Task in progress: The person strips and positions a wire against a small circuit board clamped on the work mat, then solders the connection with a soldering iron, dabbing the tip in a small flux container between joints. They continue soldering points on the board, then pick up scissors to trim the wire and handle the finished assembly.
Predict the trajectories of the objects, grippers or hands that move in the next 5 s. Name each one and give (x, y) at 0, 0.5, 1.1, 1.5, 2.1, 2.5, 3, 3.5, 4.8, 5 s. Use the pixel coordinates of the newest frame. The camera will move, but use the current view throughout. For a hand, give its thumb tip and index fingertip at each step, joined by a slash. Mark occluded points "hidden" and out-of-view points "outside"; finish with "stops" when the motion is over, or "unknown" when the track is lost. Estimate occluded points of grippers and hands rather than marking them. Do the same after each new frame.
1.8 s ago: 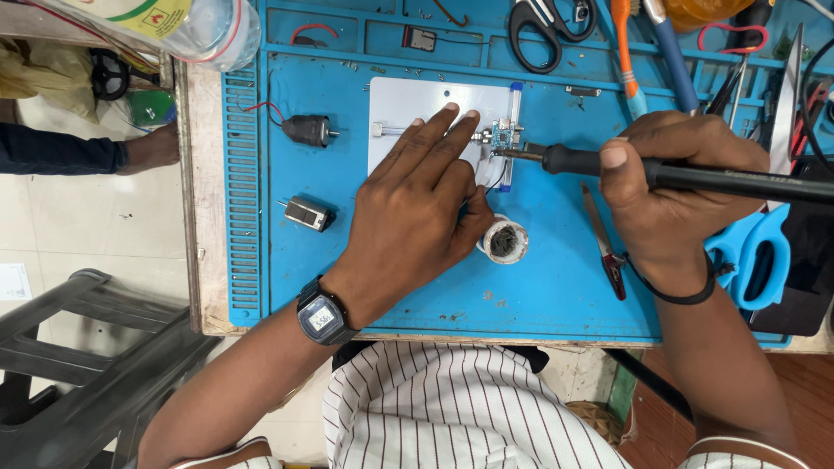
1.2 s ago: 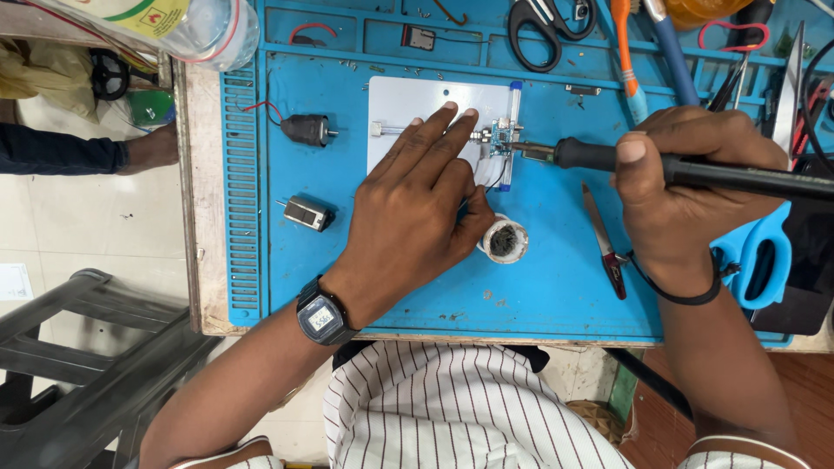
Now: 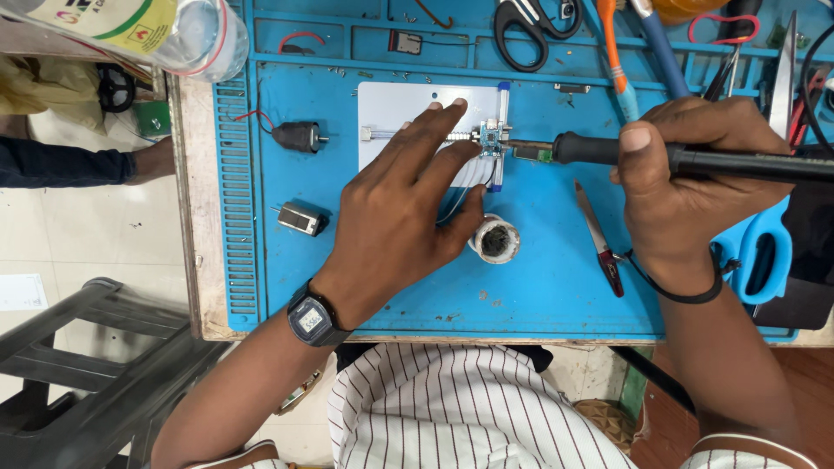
black soldering iron: (674, 158) (676, 157) (675, 160) (654, 165) (651, 165) (652, 167) (646, 178) stops
left hand: (476, 188)/(474, 151) (473, 186)/(472, 153) (477, 186)/(463, 161) (466, 192)/(441, 205) stops
right hand: (633, 127)/(660, 140) (638, 128)/(664, 137) (639, 130)/(665, 138) (601, 135)/(625, 147) (596, 137)/(621, 149) (597, 137)/(625, 149) (589, 151)/(624, 160) (595, 147)/(630, 160) (602, 140)/(631, 152) (592, 144)/(621, 156)

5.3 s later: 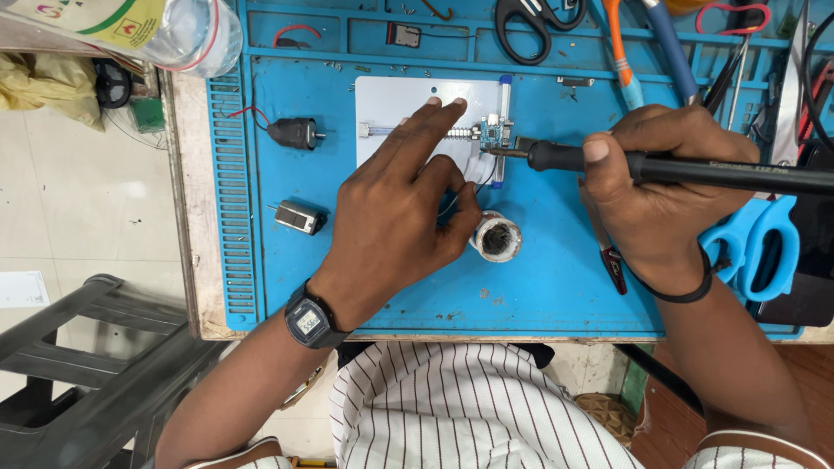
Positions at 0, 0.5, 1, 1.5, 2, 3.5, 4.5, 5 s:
black soldering iron: (650, 168) (657, 166) (662, 165) (672, 162) (662, 161) (682, 204) (657, 215) (655, 211)
left hand: (462, 186)/(442, 198) (462, 183)/(442, 198) (463, 185)/(439, 202) (461, 184)/(438, 197) (481, 187)/(462, 180) (485, 183)/(465, 182) stops
right hand: (591, 137)/(622, 149) (601, 135)/(632, 148) (610, 135)/(636, 148) (629, 126)/(655, 143) (607, 129)/(636, 142) (623, 182)/(670, 178) (592, 180)/(624, 175) (589, 176)/(620, 180)

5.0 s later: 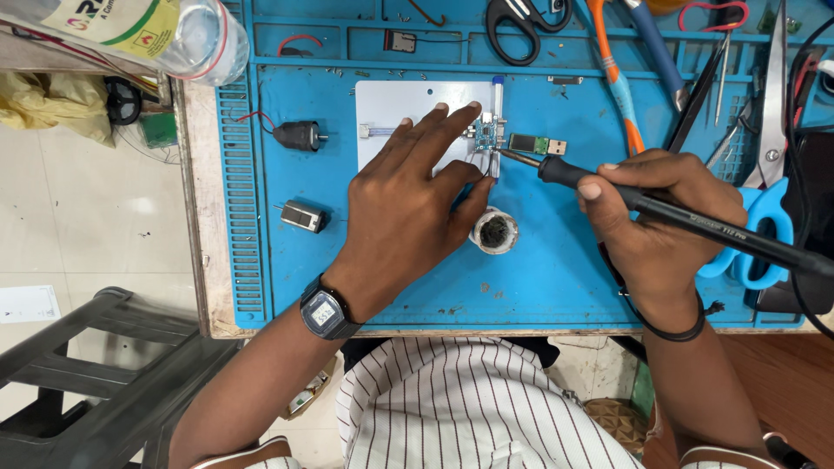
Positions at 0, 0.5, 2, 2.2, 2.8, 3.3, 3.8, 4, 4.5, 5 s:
black soldering iron: (652, 206) (653, 204) (652, 206) (651, 208) (654, 209) (663, 208) (678, 207) (682, 206) (688, 208) (709, 195)
thin black wire: (489, 171) (490, 172) (489, 173) (488, 174) (490, 172) (490, 173) (488, 177) (479, 206) stops
left hand: (487, 182)/(469, 182) (487, 184)/(468, 183) (487, 182)/(468, 182) (488, 182)/(468, 182) (486, 182)/(469, 185) (486, 183)/(469, 186) (472, 188)/(470, 185) (439, 206)/(476, 190) (431, 260)/(449, 239) (472, 284)/(451, 240)
right hand: (586, 173)/(617, 176) (590, 173)/(617, 173) (592, 174)/(621, 174) (587, 177)/(621, 177) (591, 174)/(621, 177) (608, 181)/(638, 175) (629, 176)/(657, 177) (637, 178)/(662, 179) (650, 182)/(673, 180) (676, 170)/(695, 170)

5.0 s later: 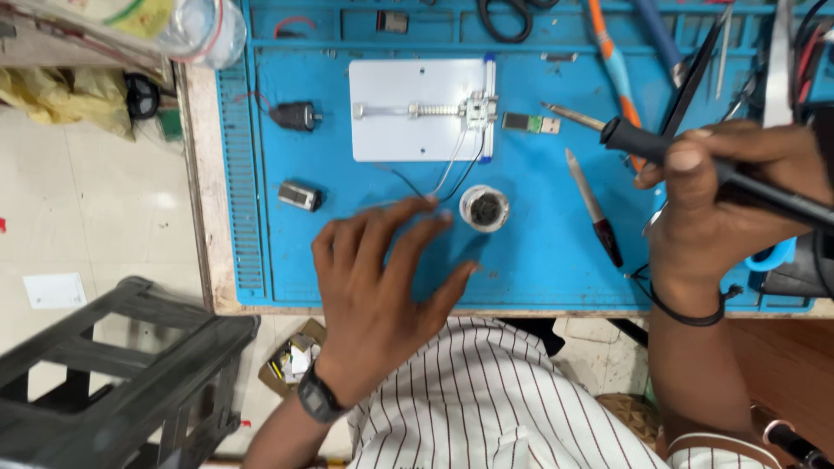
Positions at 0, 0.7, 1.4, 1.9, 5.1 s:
black soldering iron: (714, 173) (734, 168) (741, 159) (739, 166) hidden
small white flux container: (483, 208) (382, 252) (375, 245) stops
left hand: (471, 267)/(450, 223) (393, 266)/(365, 238) (489, 249)/(443, 194) (503, 253)/(452, 221) (359, 265)/(342, 257)
right hand: (678, 147)/(701, 148) (727, 149)/(715, 157) (738, 143)/(730, 150) (736, 155)/(725, 160) unknown

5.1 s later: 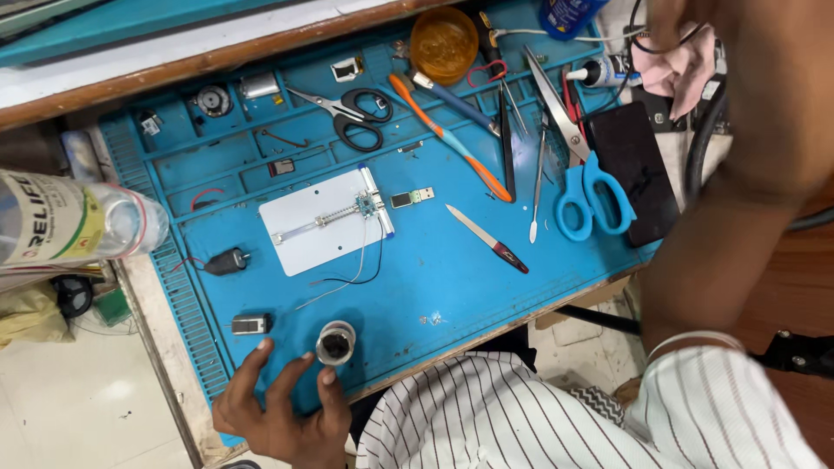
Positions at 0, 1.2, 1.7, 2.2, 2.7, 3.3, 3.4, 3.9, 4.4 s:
large blue-handled scissors: (581, 156) (657, 214) (716, 237) (755, 241) outside outside outside (630, 252) (598, 231)
black cable with blue connector: (662, 47) (662, 47) (662, 47) (694, 22) (775, 56) (669, 125) (663, 117) (561, 1) (621, 84)
left hand: (323, 364)/(306, 363) (443, 289)/(434, 275) (540, 105)/(534, 103) outside (796, 6)/outside (670, 105)/(666, 101) (679, 72)/(658, 76) outside (632, 68)/(631, 79)

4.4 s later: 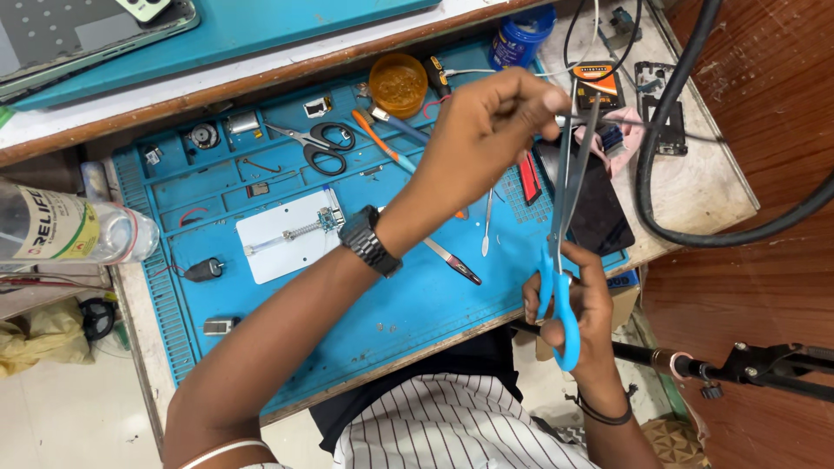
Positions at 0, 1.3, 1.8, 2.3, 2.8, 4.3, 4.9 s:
large blue-handled scissors: (555, 248) (540, 240) (523, 259) (519, 257) (521, 250) (529, 261) (625, 263)
black cable with blue connector: (554, 115) (527, 188) (502, 223) (493, 216) (485, 216) (483, 238) (522, 143)
left hand: (553, 100)/(562, 110) (541, 196)/(541, 182) (530, 232)/(530, 215) (521, 228)/(521, 214) (512, 219)/(514, 200) (513, 246)/(514, 235) (544, 152)/(542, 141)
right hand: (550, 337)/(553, 245) (489, 314)/(535, 241) (474, 326)/(503, 255) (474, 332)/(506, 245) (484, 315)/(506, 270) (517, 334)/(508, 295) (586, 330)/(579, 277)

